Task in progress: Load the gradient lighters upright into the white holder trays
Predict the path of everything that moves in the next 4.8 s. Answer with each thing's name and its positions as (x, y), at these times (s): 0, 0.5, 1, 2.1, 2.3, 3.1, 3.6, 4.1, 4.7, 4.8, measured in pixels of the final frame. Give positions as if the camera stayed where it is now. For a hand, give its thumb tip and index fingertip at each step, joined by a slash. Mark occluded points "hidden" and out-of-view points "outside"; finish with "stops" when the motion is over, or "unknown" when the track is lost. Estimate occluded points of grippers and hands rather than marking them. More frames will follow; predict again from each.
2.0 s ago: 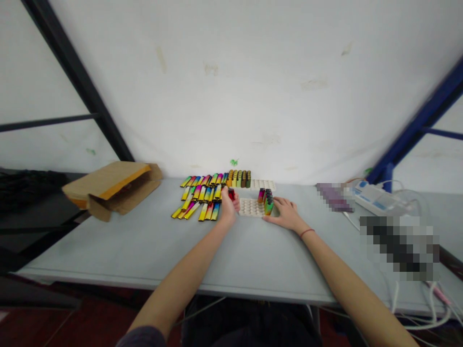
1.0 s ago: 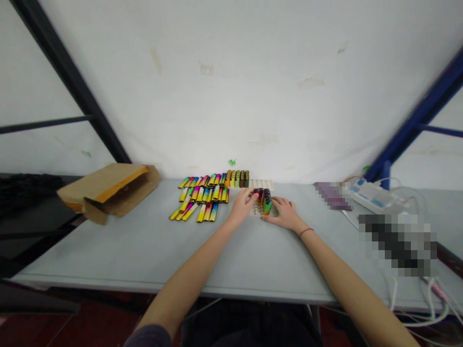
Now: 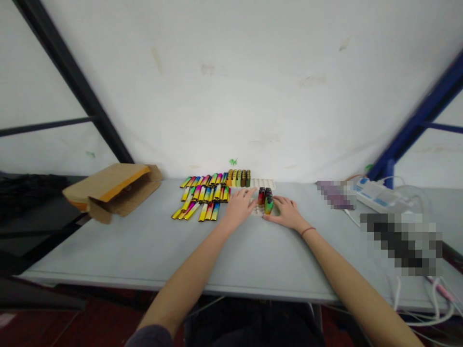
blue-yellow gradient lighter: (215, 211) (216, 211) (221, 210) (236, 198) (235, 196) (235, 197) (242, 193) (260, 197) (261, 199) (261, 200)
left hand: (255, 200)/(255, 189) (216, 213)/(216, 214) (223, 216)/(223, 208) (231, 183)/(239, 194) (232, 187)/(237, 199) (233, 190)/(236, 198) (248, 189)/(248, 189) (259, 199)/(261, 195) stops

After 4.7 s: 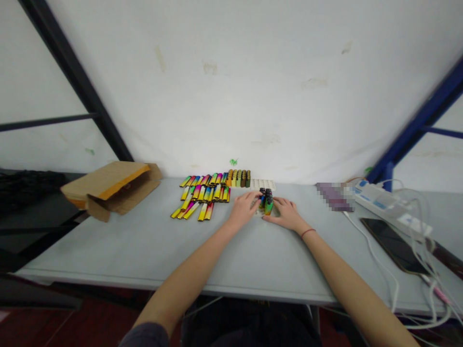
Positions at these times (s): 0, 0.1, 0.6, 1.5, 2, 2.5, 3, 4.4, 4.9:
red-yellow gradient lighter: (208, 211) (208, 211) (209, 214) (228, 206) (231, 195) (235, 197) (238, 200) (260, 202) (261, 204)
silver-yellow gradient lighter: (203, 212) (203, 212) (203, 212) (203, 212) (203, 212) (203, 212) (203, 212) (203, 212) (213, 211)
left hand: (260, 201)/(263, 195) (258, 202)/(261, 194) (212, 213)/(213, 214) (228, 210)/(226, 209) (229, 183)/(232, 191) (231, 184)/(237, 197) (236, 194)/(240, 202) (261, 201)/(263, 197) (240, 201)/(238, 203)

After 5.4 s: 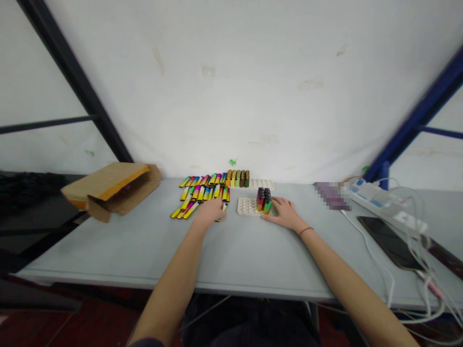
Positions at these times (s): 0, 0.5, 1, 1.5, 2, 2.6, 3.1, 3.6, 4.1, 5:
silver-yellow gradient lighter: (222, 209) (236, 193) (238, 200) (238, 199) (238, 200) (254, 203) (258, 205) stops
silver-yellow gradient lighter: (191, 210) (191, 210) (191, 210) (191, 210) (191, 210) (191, 210) (191, 210) (191, 210) (202, 214) (221, 221)
magenta-yellow gradient lighter: (186, 209) (186, 209) (186, 209) (186, 209) (186, 209) (186, 209) (186, 209) (186, 209) (197, 213) (217, 219)
green-yellow gradient lighter: (177, 211) (177, 211) (177, 211) (177, 211) (177, 211) (177, 211) (177, 211) (177, 211) (177, 211) (203, 215)
left hand: (224, 213)/(223, 210) (240, 190)/(240, 194) (235, 189)/(239, 202) (235, 193)/(240, 203) (235, 192)/(240, 203) (256, 200)/(257, 197) (259, 204)/(261, 200) (260, 204)/(260, 199) (211, 187)/(208, 181) (220, 223)/(210, 210)

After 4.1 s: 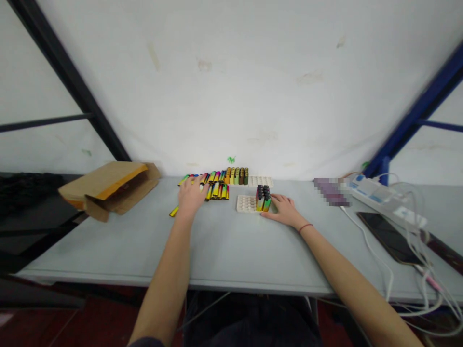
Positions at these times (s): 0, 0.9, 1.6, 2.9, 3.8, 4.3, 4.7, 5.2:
silver-yellow gradient lighter: (200, 213) (220, 219) (227, 210) (243, 191) (236, 195) (243, 186) (253, 192) (253, 194)
magenta-yellow gradient lighter: (195, 212) (215, 217) (223, 211) (220, 209) (220, 209) (220, 209) (220, 209) (224, 207)
green-yellow gradient lighter: (175, 211) (201, 213) stops
left hand: (209, 185)/(206, 179) (219, 221)/(209, 209) (232, 223)/(235, 210) (246, 182)/(247, 189) (233, 186)/(237, 198) (244, 176)/(245, 182) (252, 187)/(254, 185) (235, 189)/(235, 187)

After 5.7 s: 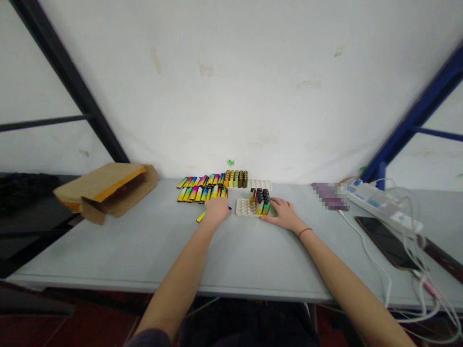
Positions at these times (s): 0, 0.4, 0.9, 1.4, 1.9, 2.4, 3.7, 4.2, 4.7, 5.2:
magenta-yellow gradient lighter: (227, 208) (232, 193) (233, 193) (232, 192) (232, 192) (240, 192) (252, 197) stops
pale gold gradient lighter: (214, 212) (214, 212) (214, 212) (214, 212) (214, 212) (214, 212) hidden (224, 213) (231, 192) (234, 199)
left hand: (229, 210)/(225, 207) (231, 183)/(235, 190) (228, 179)/(236, 190) (230, 185)/(234, 191) (230, 186)/(233, 192) (246, 188)/(246, 188) (223, 201)/(218, 202) (226, 204)/(223, 208) (231, 183)/(234, 185) (230, 182)/(236, 192)

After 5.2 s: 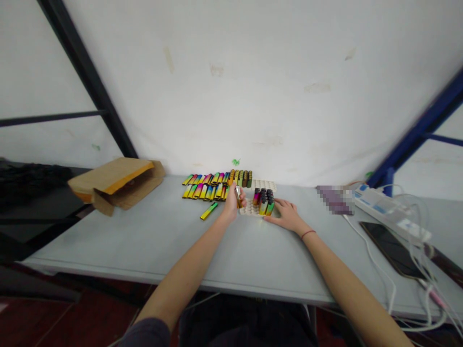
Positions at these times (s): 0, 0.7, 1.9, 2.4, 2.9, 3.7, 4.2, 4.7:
pale gold gradient lighter: (238, 198) hidden (250, 193) (256, 197) stops
green-yellow gradient lighter: (209, 211) (209, 211) (209, 211) (209, 211) (221, 202) (240, 189) (239, 194) (238, 193)

